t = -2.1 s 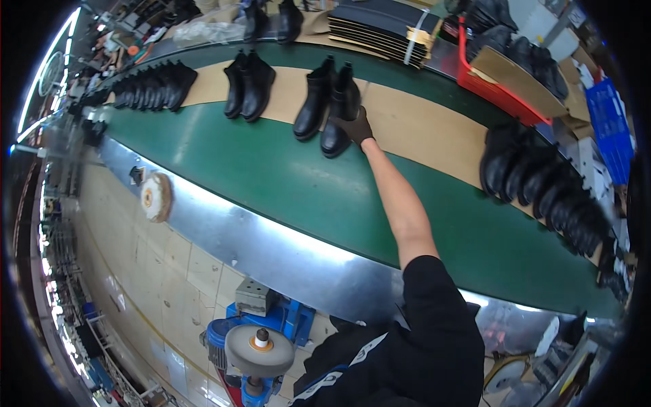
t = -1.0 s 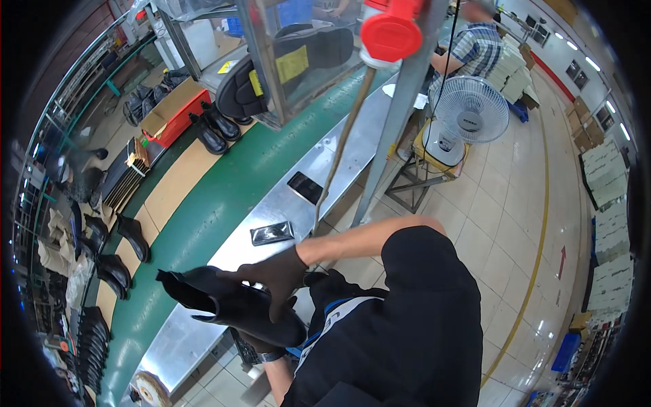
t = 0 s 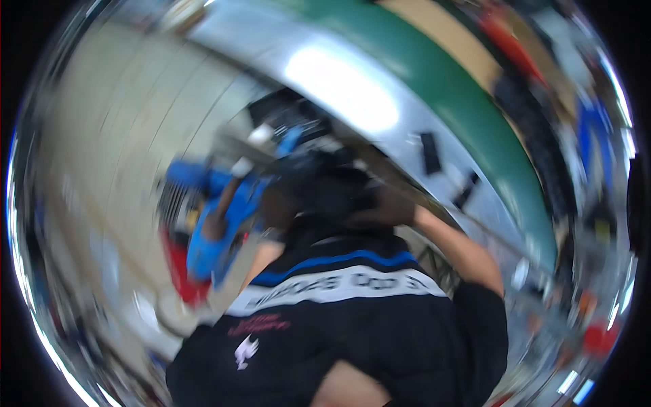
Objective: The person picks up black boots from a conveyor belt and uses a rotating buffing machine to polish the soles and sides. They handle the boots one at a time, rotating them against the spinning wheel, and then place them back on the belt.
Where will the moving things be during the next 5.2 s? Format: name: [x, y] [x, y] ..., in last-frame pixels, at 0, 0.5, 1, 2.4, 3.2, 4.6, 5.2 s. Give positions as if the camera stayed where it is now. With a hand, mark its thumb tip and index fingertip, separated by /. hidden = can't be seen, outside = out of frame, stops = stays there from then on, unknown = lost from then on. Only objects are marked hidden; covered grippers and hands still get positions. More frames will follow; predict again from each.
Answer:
black ankle boot: [325, 188] [344, 184] [325, 176] [331, 170] [308, 184] [316, 205] [326, 190]
left hand: [307, 193]/[304, 178] [292, 176]/[296, 167] [284, 166]/[281, 156] [293, 176]/[296, 164] [256, 188]/[262, 190] [292, 195]/[303, 190] [293, 182]/[292, 181]
right hand: [352, 225]/[346, 196] [367, 200]/[358, 188] [331, 191]/[325, 190] [337, 183]/[334, 172] [332, 159]/[329, 170] [295, 197]/[309, 189] [320, 196]/[322, 193]

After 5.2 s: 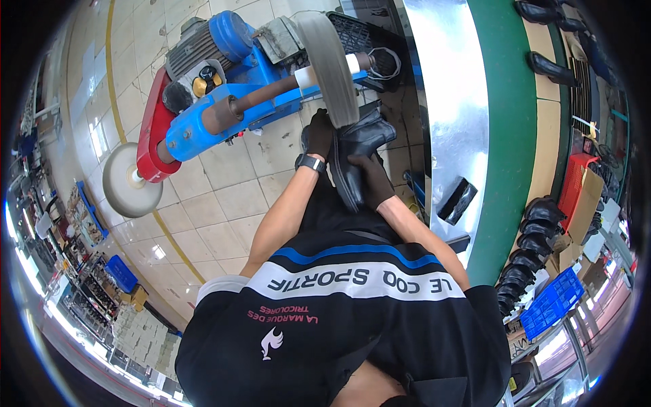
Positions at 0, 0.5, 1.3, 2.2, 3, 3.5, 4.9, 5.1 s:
black ankle boot: [356, 153] [344, 159] [358, 171] [363, 158] [360, 161] [388, 158] [345, 138] [356, 146]
left hand: [331, 116]/[330, 114] [306, 126]/[307, 125] [319, 154]/[309, 147] [345, 137]/[356, 125] [338, 128]/[347, 126] [362, 144]/[371, 134] [318, 117]/[326, 112] [323, 119]/[333, 115]
right hand: [352, 159]/[352, 153] [337, 165]/[340, 152] [370, 191]/[366, 167] [377, 204]/[388, 157] [392, 178]/[373, 167] [395, 188]/[407, 158] [366, 113]/[353, 118] [373, 120]/[358, 120]

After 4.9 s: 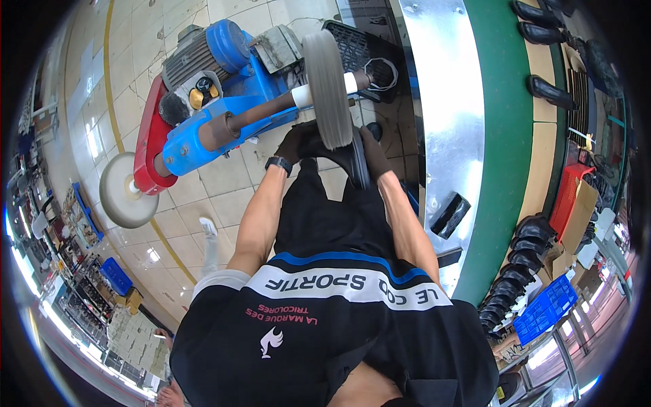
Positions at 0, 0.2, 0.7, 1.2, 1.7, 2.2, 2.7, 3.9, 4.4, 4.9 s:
black ankle boot: [341, 153] [351, 160] [334, 155] [315, 144] [368, 161] [349, 138] [423, 208] [537, 222] stops
black ankle boot: [550, 93] [550, 93] [550, 93] [550, 93] [550, 93] [550, 93] [550, 93] [550, 93] [527, 106] [476, 211]
left hand: [314, 132]/[322, 127] [319, 135]/[328, 131] [311, 142]/[317, 135] [299, 149]/[302, 141] [337, 142]/[345, 131] [324, 136]/[329, 121] [422, 206]/[443, 187] [431, 181]/[431, 177] [466, 141]/[458, 119] [415, 140]/[422, 148]
right hand: [362, 130]/[348, 133] [368, 138]/[353, 137] [353, 125]/[338, 129] [349, 121]/[336, 127] [395, 149]/[382, 147] [369, 120]/[356, 124] [438, 262]/[460, 233] [534, 135]/[529, 144] [528, 107]/[535, 108] [499, 239]/[528, 196]

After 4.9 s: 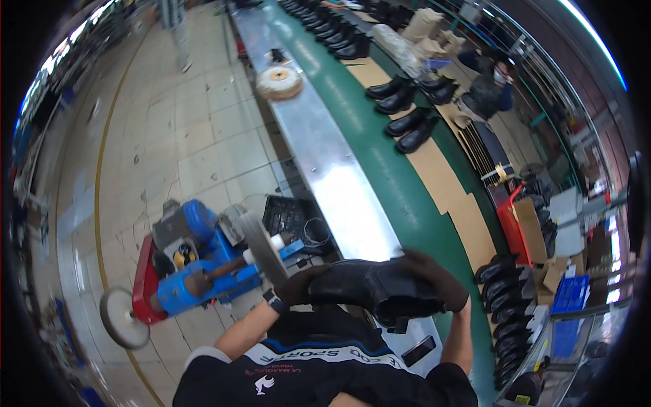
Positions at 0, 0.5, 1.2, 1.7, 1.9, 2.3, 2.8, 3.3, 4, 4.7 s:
black ankle boot: [374, 289] [331, 317] [312, 297] [302, 317] [289, 316] [292, 310] [327, 305] [285, 297] [298, 302] [294, 303]
left hand: [323, 264]/[337, 269] [280, 287]/[300, 285] [268, 260]/[285, 255] [266, 281]/[290, 279] [272, 283]/[288, 281] [289, 285]/[297, 283] [282, 280]/[293, 276] [244, 284]/[249, 281] [302, 280]/[309, 274] [273, 297]/[266, 291]
right hand: [408, 299]/[406, 257] [369, 337]/[360, 332] [314, 308]/[309, 306] [321, 346]/[311, 311] [305, 336]/[289, 303] [305, 329]/[293, 299] [340, 307]/[328, 310] [316, 284]/[311, 293] [287, 324]/[288, 306] [298, 289]/[285, 296]

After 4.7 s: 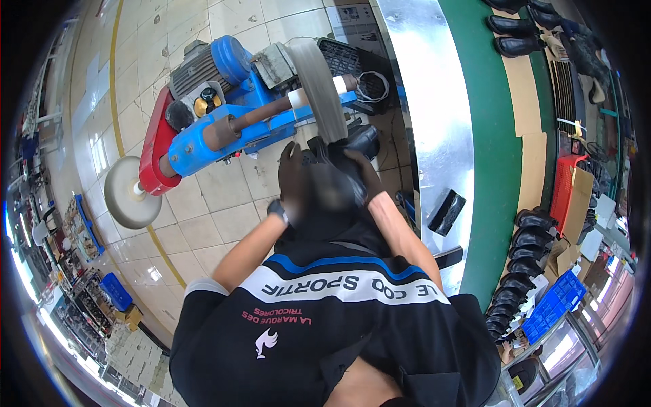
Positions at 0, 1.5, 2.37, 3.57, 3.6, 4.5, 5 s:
black ankle boot: [343, 168] [354, 155] [352, 189] [328, 173] [328, 170] [342, 182] [344, 173]
left hand: [315, 155]/[306, 147] [348, 147]/[353, 146] [319, 134]/[339, 138] [331, 158]/[313, 147] [330, 157]/[312, 146] [335, 144]/[337, 137] [335, 151]/[339, 132]
right hand: [349, 149]/[330, 157] [347, 147]/[340, 150] [363, 187]/[351, 182] [346, 222]/[383, 169] [345, 220]/[380, 168] [356, 211]/[366, 177] [378, 190]/[368, 184]

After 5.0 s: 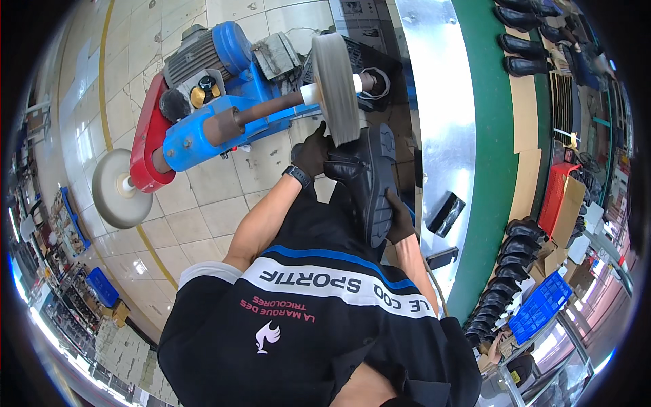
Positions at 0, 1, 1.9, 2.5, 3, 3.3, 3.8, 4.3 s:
black ankle boot: [366, 178] [349, 170] [345, 152] [539, 204] [528, 218] stops
left hand: [343, 150]/[347, 131] [318, 135]/[330, 136] [302, 155]/[304, 148] [445, 98]/[458, 114] [360, 166]/[354, 153] [390, 178]/[384, 168] [422, 170]/[427, 164] [372, 182]/[384, 172]
right hand: [387, 193]/[375, 186] [376, 163]/[368, 154] [340, 157]/[343, 138] [500, 212]/[511, 211] [492, 210]/[496, 213] [455, 186]/[443, 194] [424, 210]/[437, 212] [433, 206]/[449, 214]

